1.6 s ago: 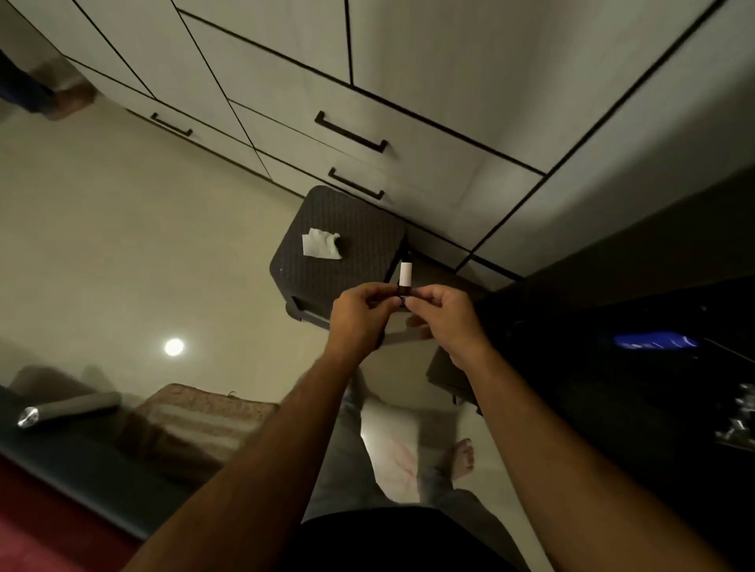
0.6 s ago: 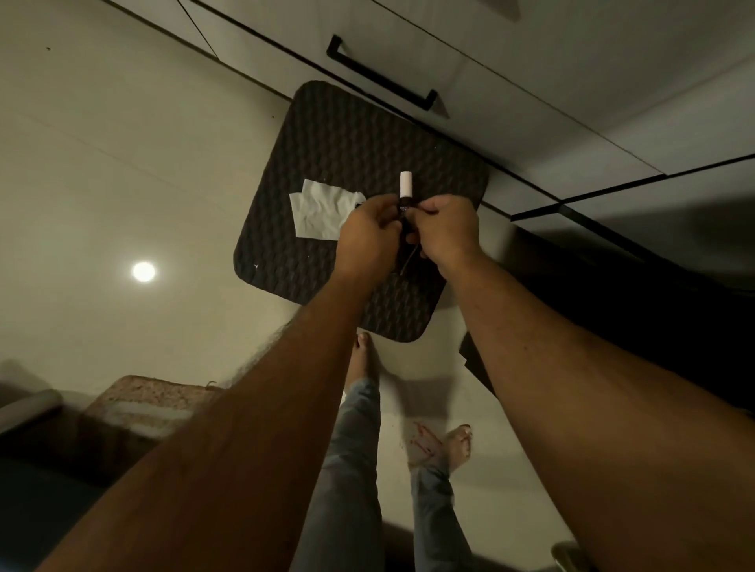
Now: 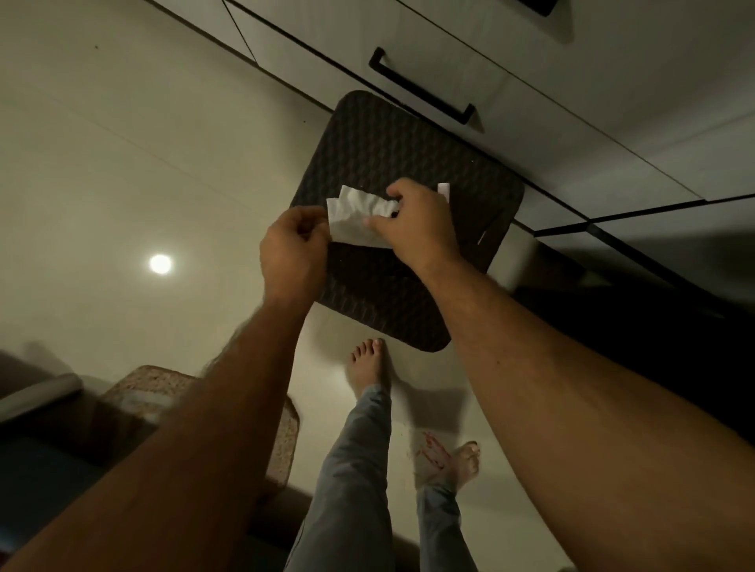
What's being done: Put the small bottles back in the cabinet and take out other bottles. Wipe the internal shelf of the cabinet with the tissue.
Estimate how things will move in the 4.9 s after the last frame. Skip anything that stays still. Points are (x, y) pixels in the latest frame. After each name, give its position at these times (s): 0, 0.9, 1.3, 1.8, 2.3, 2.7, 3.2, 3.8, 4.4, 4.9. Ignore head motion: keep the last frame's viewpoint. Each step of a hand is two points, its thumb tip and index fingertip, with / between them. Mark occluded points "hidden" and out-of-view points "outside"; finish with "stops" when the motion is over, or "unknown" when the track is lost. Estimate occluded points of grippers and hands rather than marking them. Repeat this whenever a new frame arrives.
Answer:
white tissue: (360, 218) outside hidden hidden hidden hidden hidden hidden hidden hidden
left hand: (323, 226)/(327, 212) outside unknown
right hand: (370, 215)/(387, 188) outside unknown

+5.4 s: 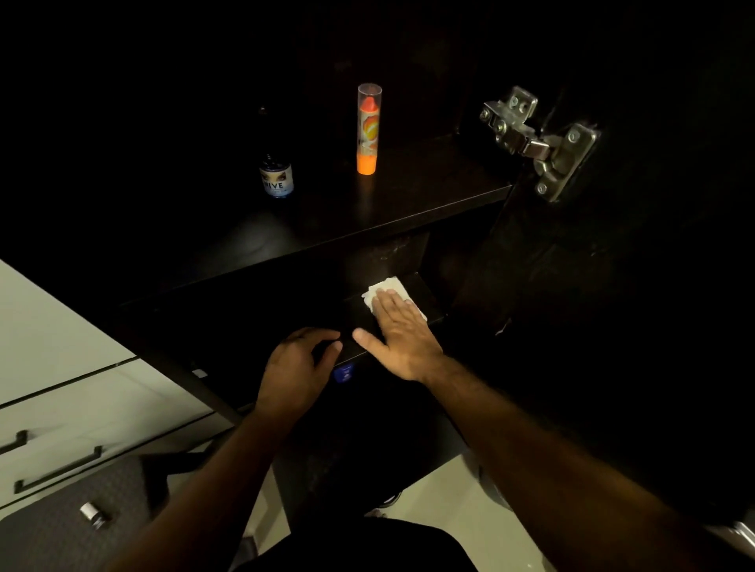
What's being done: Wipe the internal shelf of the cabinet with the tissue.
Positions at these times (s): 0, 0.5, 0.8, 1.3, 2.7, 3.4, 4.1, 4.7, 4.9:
white tissue: (390, 298) (390, 293) (396, 303) (388, 308) (336, 343) (362, 308) (272, 363) (337, 337) (319, 327)
left hand: (336, 341)/(337, 330) (331, 340)/(330, 331) (325, 335)/(324, 329) (315, 375)/(299, 351) (309, 432)/(279, 378) (301, 462)/(275, 409) (237, 488)/(223, 429) (246, 468)/(219, 411) (252, 463)/(219, 412)
right hand: (359, 331)/(379, 296) (344, 319)/(378, 287) (369, 337)/(387, 301) (378, 345)/(378, 309) (338, 387)/(329, 341) (352, 333)/(350, 303) (274, 404)/(263, 359) (350, 406)/(326, 330) (312, 405)/(309, 322)

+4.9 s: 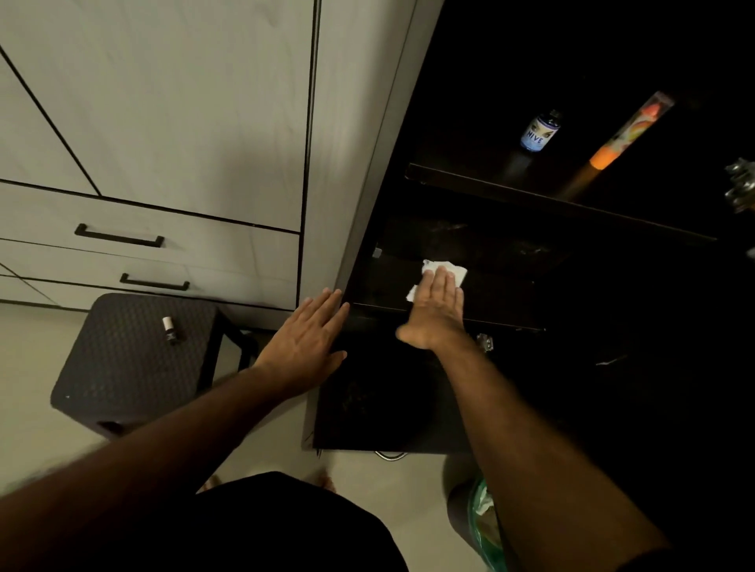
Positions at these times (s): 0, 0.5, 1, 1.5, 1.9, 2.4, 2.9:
white tissue: (440, 277) (383, 261) (425, 286) (387, 296) (394, 292) (363, 297) (396, 293)
left hand: (348, 347)/(348, 294) (343, 345)/(343, 293) (335, 346)/(334, 294) (340, 350)/(341, 300) (339, 353)/(339, 303) (330, 356)/(333, 307) (367, 358)/(369, 309)
right hand: (401, 335)/(432, 269) (356, 328)/(355, 257) (419, 349)/(419, 277) (390, 358)/(382, 288) (399, 322)/(386, 283) (355, 307)/(362, 289) (396, 315)/(390, 289)

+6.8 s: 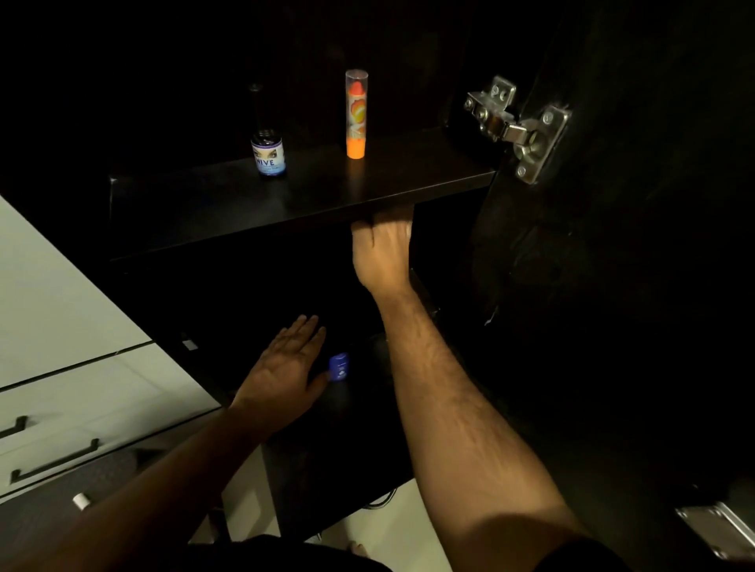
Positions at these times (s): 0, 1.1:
left hand: (331, 371)/(319, 332) (343, 358)/(325, 316)
right hand: (360, 221)/(368, 193) (391, 229)/(389, 222)

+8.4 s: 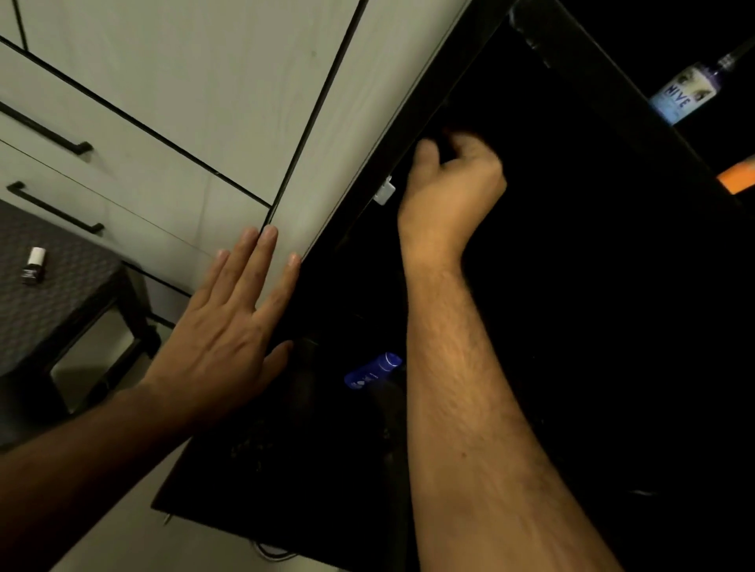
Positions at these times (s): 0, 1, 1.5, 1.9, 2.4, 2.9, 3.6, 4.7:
white tissue: hidden (444, 124) (357, 214) (364, 251) (372, 293) (482, 322) (527, 315) (543, 371)
left hand: (292, 338)/(288, 250) (325, 308)/(313, 172) (312, 315)/(313, 189) (306, 306)/(310, 202) (324, 376)/(325, 262) (381, 380)/(394, 273) (452, 336)/(456, 255) (431, 337)/(451, 273)
right hand: (430, 143)/(425, 138) (420, 139)/(423, 121) (341, 243)/(343, 212) (358, 239)/(368, 221) (373, 308)/(375, 298) (469, 323)/(477, 312) (509, 329)/(501, 321) (530, 402)/(548, 393)

